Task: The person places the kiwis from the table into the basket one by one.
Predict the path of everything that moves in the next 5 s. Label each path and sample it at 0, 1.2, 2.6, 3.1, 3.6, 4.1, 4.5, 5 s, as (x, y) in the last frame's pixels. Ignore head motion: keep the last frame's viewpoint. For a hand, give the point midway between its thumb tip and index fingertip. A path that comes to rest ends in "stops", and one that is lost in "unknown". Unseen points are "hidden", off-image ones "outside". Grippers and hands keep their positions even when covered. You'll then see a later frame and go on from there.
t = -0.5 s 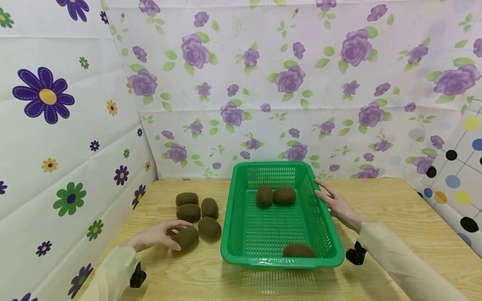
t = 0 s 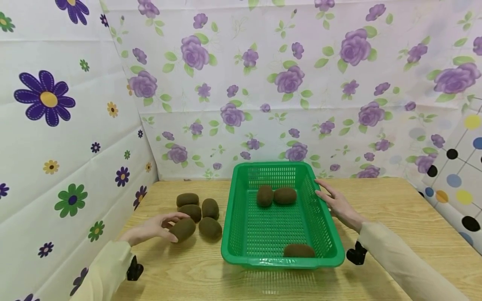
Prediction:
brown kiwi: (182, 229) (208, 200) (269, 198) (281, 207) (289, 215) (295, 227) (296, 235) (293, 234)
left hand: (182, 225) (208, 197) (267, 197) (280, 204) (288, 212) (293, 224) (295, 230) (288, 216)

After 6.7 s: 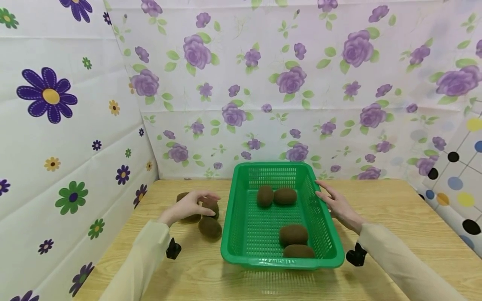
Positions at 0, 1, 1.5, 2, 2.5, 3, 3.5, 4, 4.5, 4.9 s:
brown kiwi: (210, 228) (210, 228) (210, 227) (207, 227) (202, 216) (204, 198) (222, 184) (248, 184) (270, 187) (282, 191)
left hand: (215, 204) (208, 219) (210, 223) (208, 224) (201, 212) (202, 194) (219, 180) (245, 181) (267, 184) (279, 187)

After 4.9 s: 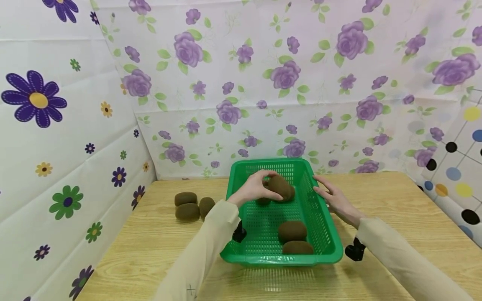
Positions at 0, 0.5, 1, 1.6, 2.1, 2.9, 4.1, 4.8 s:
brown kiwi: (279, 188) (287, 196) (291, 205) (293, 211) (297, 213) stops
left hand: (276, 184) (285, 192) (289, 201) (291, 206) (294, 207) (293, 195) (241, 157) (211, 175)

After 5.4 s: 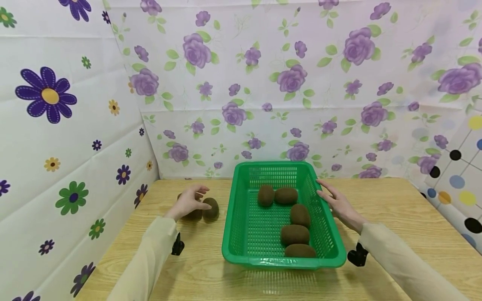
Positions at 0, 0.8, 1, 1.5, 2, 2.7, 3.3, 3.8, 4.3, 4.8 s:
brown kiwi: (211, 209) (211, 209) (211, 208) (211, 205) (207, 199) (215, 181) (235, 172) (261, 173) (277, 180) (281, 193)
left hand: (208, 196) (211, 203) (213, 204) (211, 201) (206, 194) (213, 177) (233, 169) (258, 169) (274, 177) (278, 190)

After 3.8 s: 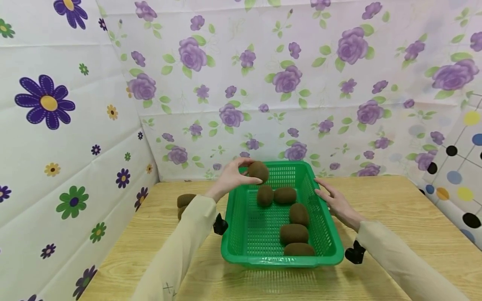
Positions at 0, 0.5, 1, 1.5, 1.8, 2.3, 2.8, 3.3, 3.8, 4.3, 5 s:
brown kiwi: (258, 173) (273, 179) (278, 193) (280, 198) (281, 206) (281, 210) stops
left hand: (255, 169) (272, 177) (275, 190) (278, 196) (279, 202) (279, 207) (280, 209) (280, 202) (275, 188) (247, 180) (206, 184)

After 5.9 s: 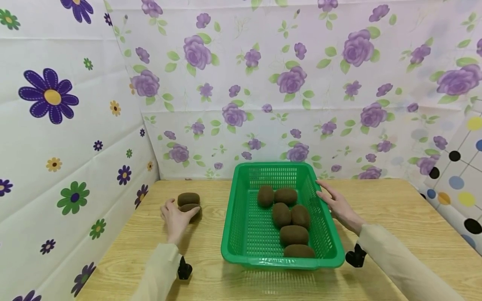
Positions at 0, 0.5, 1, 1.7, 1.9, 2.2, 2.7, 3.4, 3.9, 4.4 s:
brown kiwi: (190, 212) (190, 212) (190, 212) (190, 213) (189, 213) (190, 209) (189, 207) (215, 189) (237, 192) (257, 198)
left hand: (186, 202) (190, 207) (190, 208) (189, 210) (188, 210) (188, 208) (188, 204) (212, 186) (233, 190) (255, 195)

